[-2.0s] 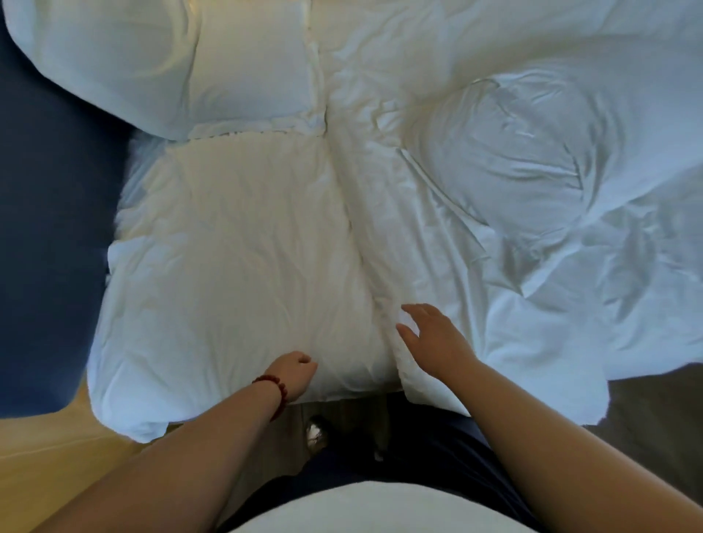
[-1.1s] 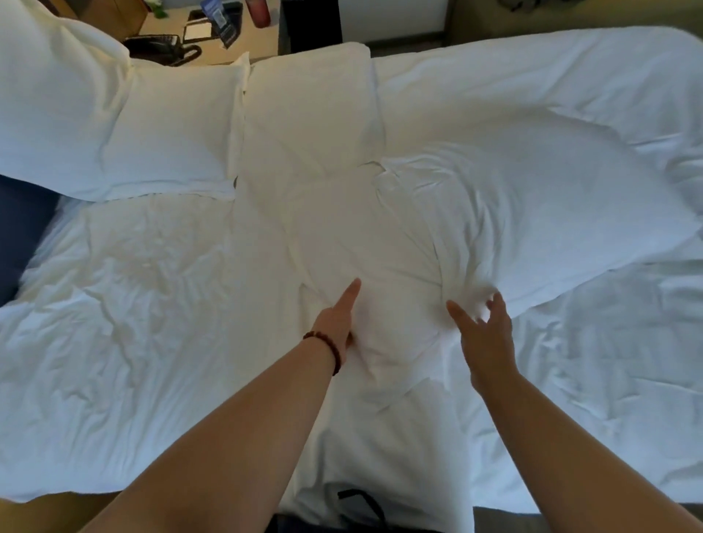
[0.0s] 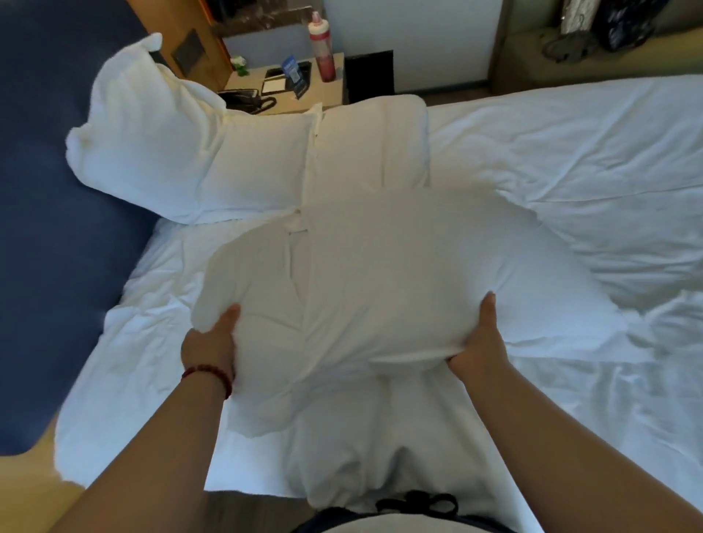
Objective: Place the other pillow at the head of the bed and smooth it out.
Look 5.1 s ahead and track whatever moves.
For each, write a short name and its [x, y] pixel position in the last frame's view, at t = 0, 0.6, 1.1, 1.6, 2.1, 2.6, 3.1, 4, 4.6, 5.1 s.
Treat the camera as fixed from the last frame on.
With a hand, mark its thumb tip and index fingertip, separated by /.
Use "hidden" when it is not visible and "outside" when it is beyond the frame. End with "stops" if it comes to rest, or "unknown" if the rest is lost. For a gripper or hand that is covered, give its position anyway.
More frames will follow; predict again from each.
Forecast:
white pillow: [401, 286] [358, 214] [191, 199] [99, 234] [91, 268] [99, 277] [120, 297] [157, 308] [141, 292] [173, 297]
left hand: [237, 302]/[220, 321] [272, 246]/[263, 188] [44, 76]/outside outside outside outside outside [42, 284]/[32, 303] outside [57, 277]/[35, 294]
right hand: [485, 288]/[462, 297] [292, 229]/[329, 230] [111, 213]/[152, 226] [5, 289]/[75, 240] outside outside outside [215, 281]/[263, 294] [214, 245]/[238, 275] [224, 296]/[264, 285]

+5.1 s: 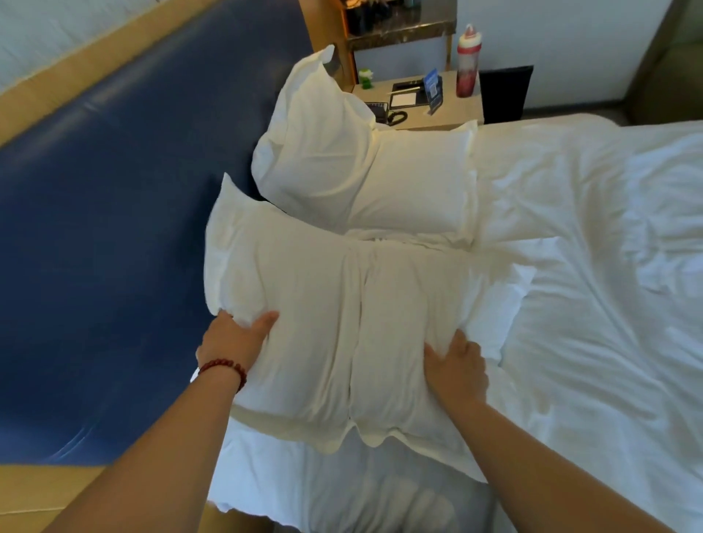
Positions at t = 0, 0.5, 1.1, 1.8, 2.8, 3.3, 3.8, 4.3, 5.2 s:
white pillow: [357, 330] [358, 328] [344, 324] [305, 328] [297, 323] [317, 326] [316, 327] [314, 332] [289, 367]
left hand: [278, 304]/[237, 312] [283, 296]/[239, 293] [262, 289]/[226, 279] [242, 303]/[192, 257] [347, 318]/[323, 288] [391, 337]/[377, 305] [391, 338]/[377, 309] [310, 427]/[296, 431] [163, 446]/[169, 479]
right hand: [427, 342]/[464, 332] [394, 352]/[426, 317] [423, 323]/[481, 312] [430, 339]/[445, 330] [460, 325]/[452, 342] [502, 361]/[502, 387] [490, 416]/[491, 441] [471, 474]/[476, 488] [311, 495]/[318, 500]

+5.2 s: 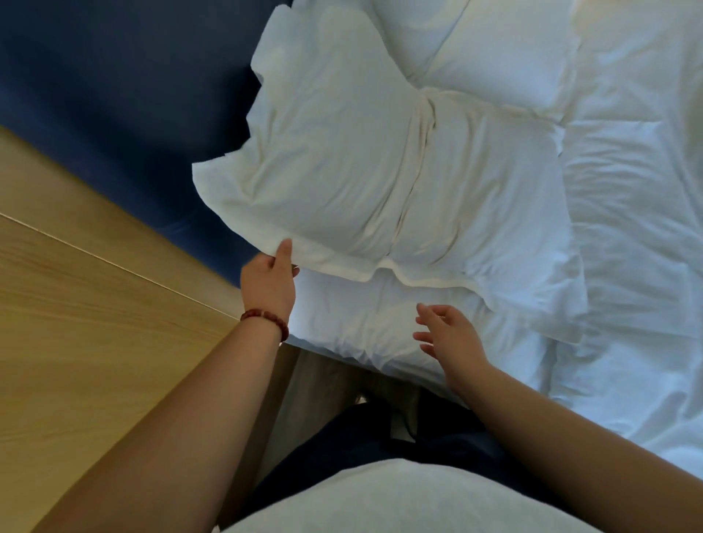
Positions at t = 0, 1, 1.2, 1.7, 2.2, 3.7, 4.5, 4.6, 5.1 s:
white pillow: [406, 187] [408, 180] [415, 167] [433, 97] [424, 117] [380, 165] [386, 164] [385, 162] [395, 149]
left hand: [285, 237]/[290, 269] [301, 106]/[233, 61] [327, 93]/[272, 114] outside [378, 50]/[358, 1] [429, 86]/[418, 73] [443, 115]/[429, 92] [442, 117]/[428, 93] [469, 142]/[452, 122]
right hand: [422, 302]/[422, 311] [344, 108]/[364, 84] [355, 100]/[387, 75] [365, 34]/[401, 21] [376, 84]/[397, 62] [514, 125]/[528, 131] [531, 106]/[543, 118] [531, 102]/[549, 103] [502, 140]/[521, 122]

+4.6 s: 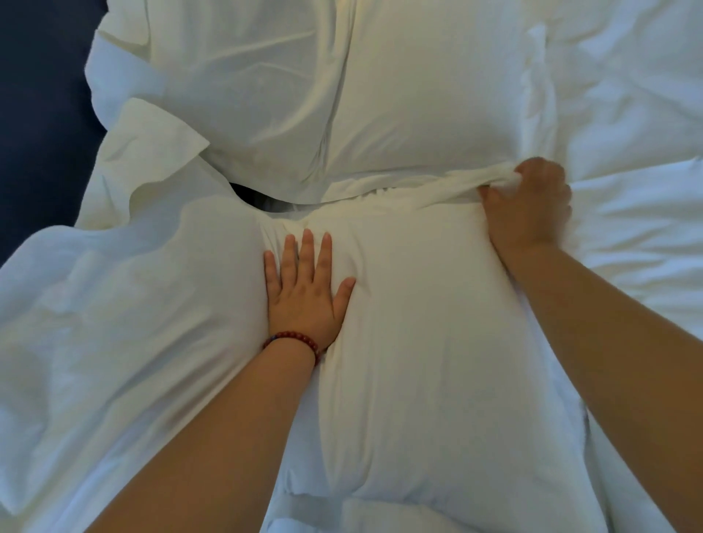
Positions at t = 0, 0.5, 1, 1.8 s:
white pillow: [297, 346] [291, 358] [291, 360] [307, 369]
left hand: [349, 276]/[322, 233] [392, 344]/[362, 294] [352, 436]/[327, 388] outside/[323, 480]
right hand: [488, 186]/[520, 172] [446, 335]/[473, 277] [429, 446]/[431, 388] [457, 530]/[459, 465]

